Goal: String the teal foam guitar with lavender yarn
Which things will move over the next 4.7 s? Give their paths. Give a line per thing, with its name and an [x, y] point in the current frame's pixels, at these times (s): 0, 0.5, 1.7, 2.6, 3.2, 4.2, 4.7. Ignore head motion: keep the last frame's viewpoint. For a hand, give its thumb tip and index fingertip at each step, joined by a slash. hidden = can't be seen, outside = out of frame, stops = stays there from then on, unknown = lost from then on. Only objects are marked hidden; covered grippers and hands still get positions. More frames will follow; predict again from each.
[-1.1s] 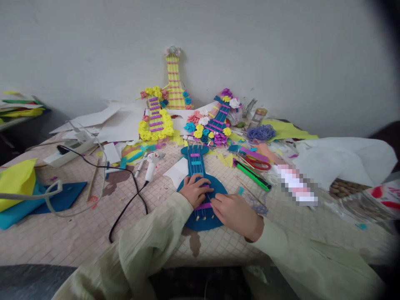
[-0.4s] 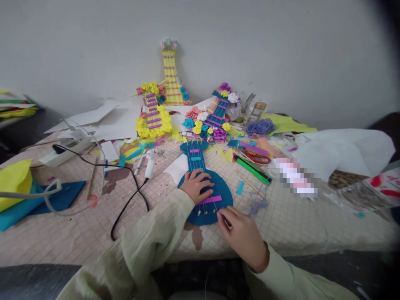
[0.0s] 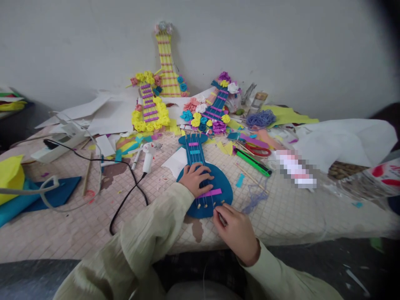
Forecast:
lavender yarn strand: [212, 202] [213, 204] [212, 199] [216, 198] [213, 195] [213, 193] [214, 188]
left hand: [212, 188]/[213, 180] [212, 186]/[214, 178] [210, 224]/[216, 207] [211, 227]/[217, 208] [218, 224]/[218, 207] [214, 222]/[218, 209] [213, 222]/[217, 208]
right hand: [217, 211]/[217, 219] [217, 216]/[218, 226] [216, 215]/[217, 222] [222, 192]/[224, 195] [212, 185]/[214, 188] [211, 182]/[213, 185] [213, 180]/[214, 176]

